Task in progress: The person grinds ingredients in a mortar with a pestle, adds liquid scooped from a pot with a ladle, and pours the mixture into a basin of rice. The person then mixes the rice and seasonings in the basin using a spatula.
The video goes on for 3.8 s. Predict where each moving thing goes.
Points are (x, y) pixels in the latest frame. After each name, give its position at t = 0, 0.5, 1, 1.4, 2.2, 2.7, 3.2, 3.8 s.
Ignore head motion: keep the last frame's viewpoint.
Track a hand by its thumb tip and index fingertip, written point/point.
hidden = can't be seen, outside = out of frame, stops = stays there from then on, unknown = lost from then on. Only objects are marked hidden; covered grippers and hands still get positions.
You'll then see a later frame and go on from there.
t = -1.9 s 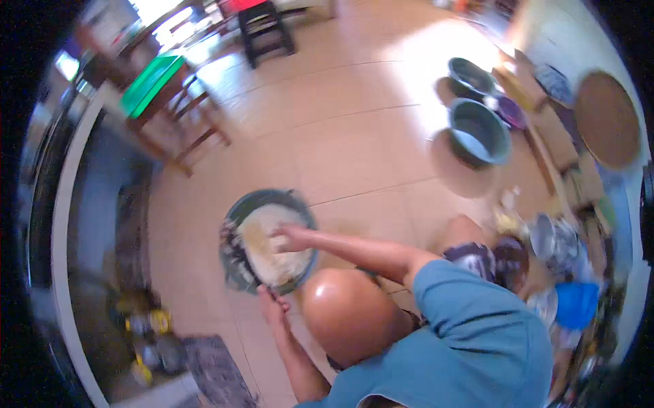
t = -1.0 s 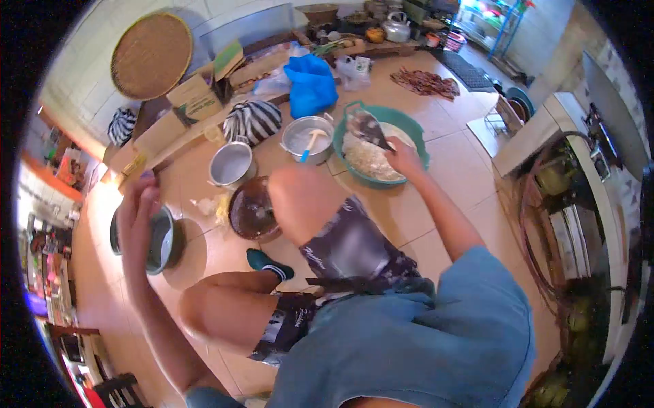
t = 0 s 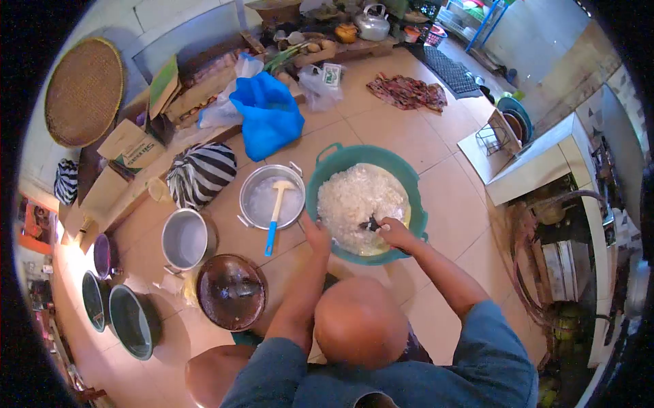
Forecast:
dark rice spatula: (375, 224) (390, 224) (376, 205) (389, 236) (384, 257) (389, 227) (379, 216) (390, 224)
left hand: (318, 220)/(306, 205) (332, 240)/(313, 231) (321, 216)/(313, 211) (321, 222)/(313, 210) (323, 233)/(316, 227) (325, 234)/(317, 228) (327, 235)/(315, 230) (323, 223)/(319, 214)
right hand: (380, 231)/(379, 223) (409, 230)/(398, 226) (384, 220)/(382, 210) (409, 250)/(402, 238) (383, 262)/(384, 260) (405, 229)/(396, 230) (393, 234)/(390, 218) (408, 241)/(405, 230)

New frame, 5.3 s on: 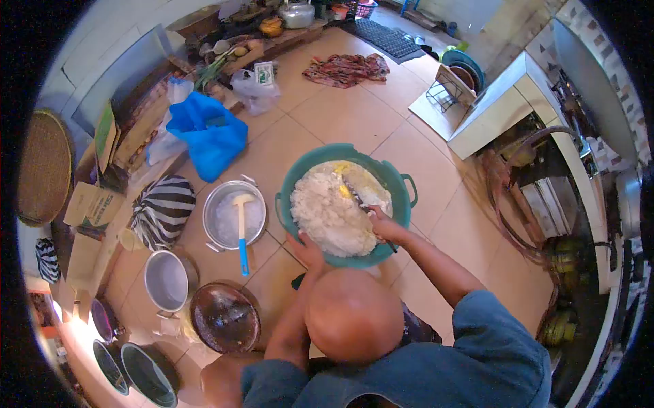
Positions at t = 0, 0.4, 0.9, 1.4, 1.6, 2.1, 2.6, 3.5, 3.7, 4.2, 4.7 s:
dark rice spatula: (363, 205) (349, 237) (324, 209) (358, 225) (334, 223) (349, 230) (355, 218) (342, 224) (368, 231) (347, 244) (353, 215)
right hand: (370, 215)/(366, 209) (366, 245)/(358, 233) (340, 221)/(337, 211) (375, 232)/(369, 222) (339, 228)/(341, 218) (342, 225)/(341, 224) (365, 219)/(359, 218) (353, 232)/(348, 226) (390, 241)/(386, 231) (347, 252)/(350, 247) (361, 219)/(364, 227)

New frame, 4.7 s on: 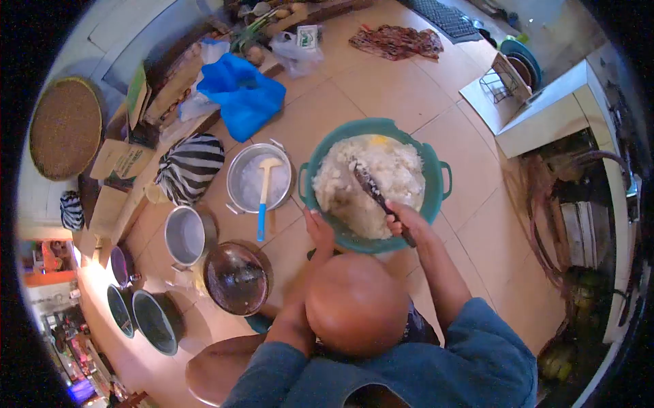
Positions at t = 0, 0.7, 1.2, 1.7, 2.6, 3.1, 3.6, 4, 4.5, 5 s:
green plastic basin of rice: (373, 185) (375, 186) (370, 185) (369, 184) (373, 184) (380, 179) (381, 183) (388, 183) stops
dark rice spatula: (379, 199) (384, 225) (370, 179) (373, 208) (388, 203) (367, 166) (387, 233) (351, 210) (398, 202) (369, 201)
left hand: (313, 213)/(311, 204) (316, 210)/(312, 202) (315, 208)/(308, 202) (307, 184)/(305, 178) (304, 186)/(301, 179) (321, 192)/(318, 185) (328, 203)/(327, 198) (325, 195)/(324, 187) (334, 188)/(324, 162) (332, 178)/(326, 153)
right hand: (387, 204)/(388, 213) (395, 243)/(393, 230) (383, 199)/(382, 190) (391, 222)/(388, 212) (398, 213)/(396, 222) (375, 183)/(377, 171) (406, 250)/(404, 235) (357, 213)/(360, 207) (413, 213)/(409, 215) (383, 217)/(384, 209)

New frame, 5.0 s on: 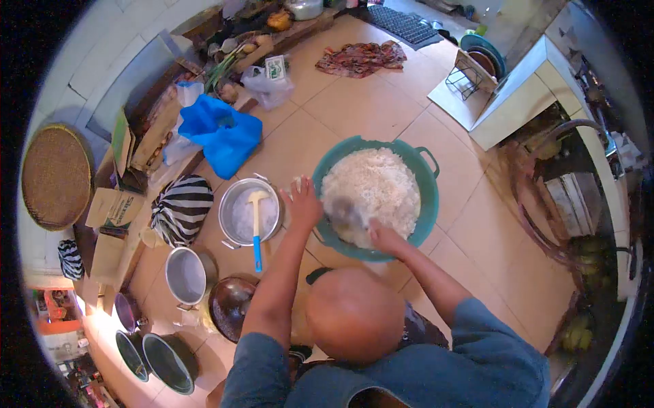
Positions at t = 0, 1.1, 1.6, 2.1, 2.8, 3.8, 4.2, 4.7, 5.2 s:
dark rice spatula: (356, 218) (408, 186) (401, 226) (391, 182) (380, 213) (409, 189) (376, 188) (395, 212) (391, 185)
left hand: (318, 202)/(308, 179) (322, 210)/(317, 193) (316, 213)/(306, 196) (321, 216)/(310, 193) (314, 215)/(305, 197) (320, 222)/(305, 199) stops
right hand: (371, 231)/(371, 223) (414, 195)/(412, 194) (419, 240)/(419, 227) (397, 190)/(397, 184) (396, 228)/(387, 216) (416, 198)/(417, 193) (390, 205)/(388, 193) (413, 228)/(406, 215) (402, 203)/(402, 192)

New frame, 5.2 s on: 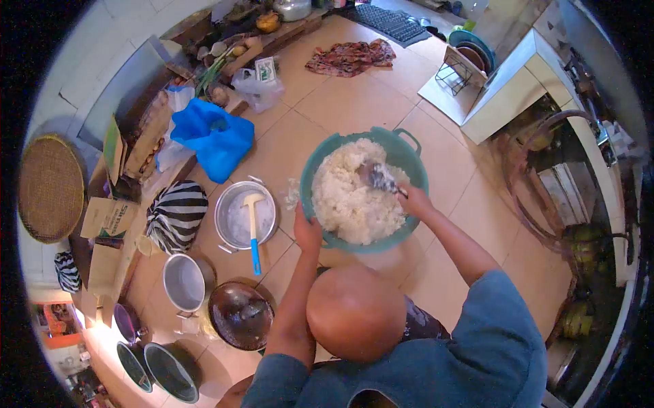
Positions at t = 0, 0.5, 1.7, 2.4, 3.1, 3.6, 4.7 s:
dark rice spatula: (386, 182) (414, 190) (377, 190) (369, 183) (356, 168) (383, 213) (388, 172)
right hand: (398, 199)/(397, 188) (423, 189)/(426, 187) (391, 208)/(386, 197) (389, 201)/(382, 184) (372, 179)/(371, 174) (407, 226)/(400, 216) (395, 184)/(396, 177)

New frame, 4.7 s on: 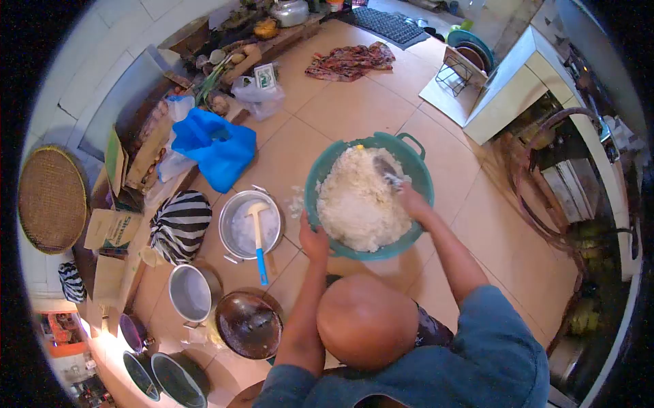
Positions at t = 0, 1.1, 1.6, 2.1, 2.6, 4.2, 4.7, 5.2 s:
green plastic basin of rice: (369, 196) (369, 196) (369, 196) (368, 197) (370, 197) hidden (394, 188) (394, 188)
dark rice spatula: (392, 177) (384, 229) (365, 227) (389, 212) (388, 207) hidden (430, 186) (430, 186)
right hand: (401, 190)/(401, 182) (407, 242)/(399, 230) (371, 238)/(364, 230) (401, 214)/(393, 213) (406, 227)/(400, 216) unknown

